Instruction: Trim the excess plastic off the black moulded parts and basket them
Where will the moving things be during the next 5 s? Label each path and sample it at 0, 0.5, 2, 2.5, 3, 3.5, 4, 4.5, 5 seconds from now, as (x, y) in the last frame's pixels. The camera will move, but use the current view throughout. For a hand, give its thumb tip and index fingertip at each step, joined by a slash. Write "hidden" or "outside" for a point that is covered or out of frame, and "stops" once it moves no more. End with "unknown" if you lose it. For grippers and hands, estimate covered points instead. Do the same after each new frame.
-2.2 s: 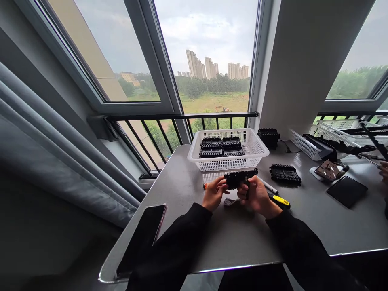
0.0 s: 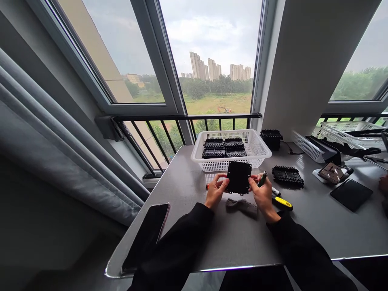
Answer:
black moulded plastic part: (238, 178) (236, 175) (232, 173) (231, 175) (241, 177) (237, 175) (245, 178) (244, 179) (239, 178)
green lighter: (262, 180) (248, 182) (251, 184) (254, 183) (264, 179) (251, 184) (245, 198) (248, 193) (256, 187)
left hand: (231, 179)/(227, 178) (230, 183)/(225, 184) (227, 179)/(221, 180) (231, 182)/(217, 171) (230, 180)/(227, 178) (229, 181)/(225, 178) (236, 186)/(230, 181) (233, 185)/(229, 181) (227, 182)/(223, 177)
right hand: (248, 177)/(256, 181) (247, 181)/(246, 189) (240, 184)/(248, 188) (240, 185)/(249, 181) (253, 179)/(258, 180) (253, 176)/(251, 185) (240, 190)/(243, 199) (247, 185)/(248, 192) (257, 178)/(257, 186)

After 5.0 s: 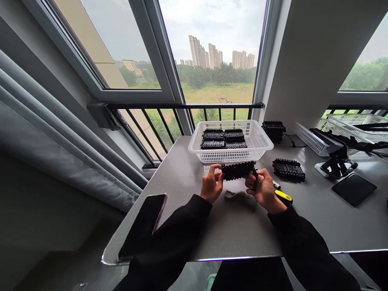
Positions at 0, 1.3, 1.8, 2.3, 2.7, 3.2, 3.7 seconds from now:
green lighter: (256, 180) (258, 175) (248, 178) (247, 188) (248, 185) stops
left hand: (225, 174)/(221, 170) (232, 175)/(226, 169) (231, 176)/(224, 175) (231, 183)/(229, 181) (230, 182)/(229, 180) (231, 182)/(229, 180) (227, 177)/(223, 174)
right hand: (256, 172)/(257, 180) (245, 174)/(251, 175) (246, 175)/(246, 184) (244, 179)/(246, 188) (248, 176)/(248, 185) stops

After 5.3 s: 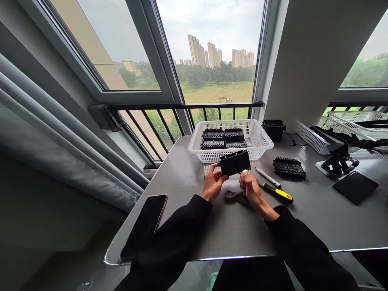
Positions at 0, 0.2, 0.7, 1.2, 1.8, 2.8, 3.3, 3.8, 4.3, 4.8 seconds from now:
black moulded plastic part: (235, 163) (240, 166) (246, 169) (236, 165) (238, 167) (229, 164) (231, 169) (234, 173) (225, 170) (222, 169)
green lighter: (244, 178) (243, 188) (244, 190) (251, 184) (251, 185) (258, 171) (236, 189) (238, 192) stops
flat file with yellow and black handle: (266, 187) (266, 187) (266, 187) (266, 187) (266, 187) (266, 187) (266, 187) (266, 187) (258, 183) (265, 187)
left hand: (229, 176)/(222, 167) (232, 177)/(226, 168) (233, 181)/(231, 172) (225, 176)/(222, 166) (226, 177)/(223, 166) (225, 172)/(217, 169) unknown
right hand: (244, 175)/(244, 183) (239, 181)/(240, 190) (240, 181)/(241, 189) (250, 175)/(251, 183) (250, 174)/(251, 182) (251, 169)/(250, 167) (235, 189)/(233, 187) (246, 171)/(246, 173) (255, 180)/(256, 180) (262, 184)/(261, 186)

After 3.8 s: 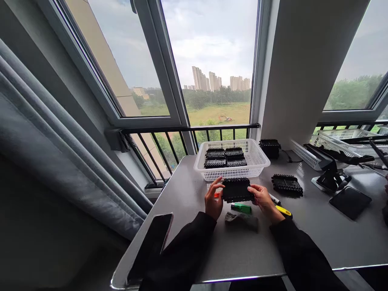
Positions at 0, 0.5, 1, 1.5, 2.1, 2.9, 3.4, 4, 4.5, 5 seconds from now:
black moulded plastic part: (236, 190) (228, 187) (226, 186) (228, 189) (232, 192) stops
flat file with yellow and black handle: (277, 209) (258, 197) (265, 202) (251, 186) (241, 194) (251, 187) (252, 187) (247, 189) (242, 192) (246, 189)
left hand: (223, 190)/(224, 190) (226, 187)/(218, 182) (222, 188)/(215, 182) (224, 189)/(218, 183) (229, 192)/(225, 186) stops
right hand: (247, 187)/(247, 190) (256, 196)/(258, 196) (263, 200)/(262, 202) (252, 182)/(257, 194) (239, 191)/(247, 198) (250, 184)/(257, 194) (250, 183)/(257, 193) (248, 185)/(255, 195) (243, 189)/(252, 198) (246, 187)/(254, 195)

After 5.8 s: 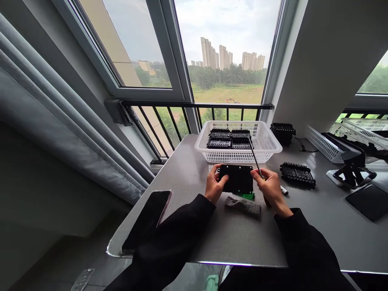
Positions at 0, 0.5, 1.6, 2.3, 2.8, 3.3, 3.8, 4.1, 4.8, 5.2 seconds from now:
black moulded plastic part: (236, 179) (233, 174) (234, 180) (233, 180) (234, 178) (231, 178) (228, 174) (236, 177) stops
flat file with yellow and black handle: (260, 172) (256, 176) (242, 186) (250, 181) (243, 187) (254, 179) (255, 180) (261, 178) (254, 179) (261, 175)
left hand: (230, 175)/(226, 167) (222, 166)/(222, 169) (236, 180)/(226, 176) (233, 177)/(224, 174) (234, 179)/(226, 176) (231, 175)/(221, 173) (227, 171)/(214, 166) (233, 173)/(221, 170) (231, 174)/(222, 169) (230, 174)/(224, 167)
right hand: (252, 171)/(251, 175) (245, 179)/(245, 173) (237, 183)/(245, 197) (248, 177)/(256, 190) (237, 187)/(248, 198) (248, 178)/(255, 190) (243, 183)/(246, 183) (249, 177)/(251, 180) (251, 175)/(256, 181) (255, 172)/(264, 181)

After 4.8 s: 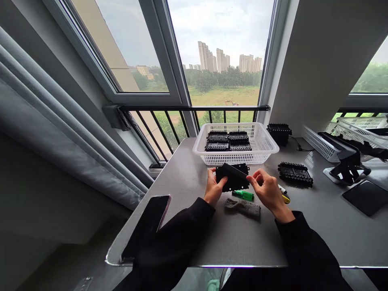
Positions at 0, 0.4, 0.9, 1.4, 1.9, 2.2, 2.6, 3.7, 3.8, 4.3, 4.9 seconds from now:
black moulded plastic part: (233, 177) (232, 177) (232, 177) (232, 177) (232, 178) (232, 178) (230, 177) (236, 184) (235, 184) (234, 184) (229, 176)
flat file with yellow and black handle: (252, 180) (258, 176) (257, 178) (254, 180) (254, 181) (256, 179) (259, 178) (254, 178) (247, 183) (245, 186) (256, 176)
left hand: (229, 176)/(219, 171) (228, 176)/(222, 169) (227, 176)/(220, 168) (227, 176)/(221, 168) (227, 176)/(220, 168) (227, 176)/(221, 168) (226, 176)/(219, 169) (234, 179)/(228, 173) (235, 180)/(228, 174) (232, 179)/(226, 174) (225, 173)/(219, 169)
right hand: (248, 177)/(253, 182) (252, 174)/(261, 182) (253, 174)/(263, 183) (252, 175)/(262, 184) (251, 176)/(260, 184) (253, 175)/(261, 184) (255, 174)/(262, 182) (250, 176)/(251, 187) (244, 181)/(248, 193) (242, 183)/(246, 195) (250, 175)/(250, 183)

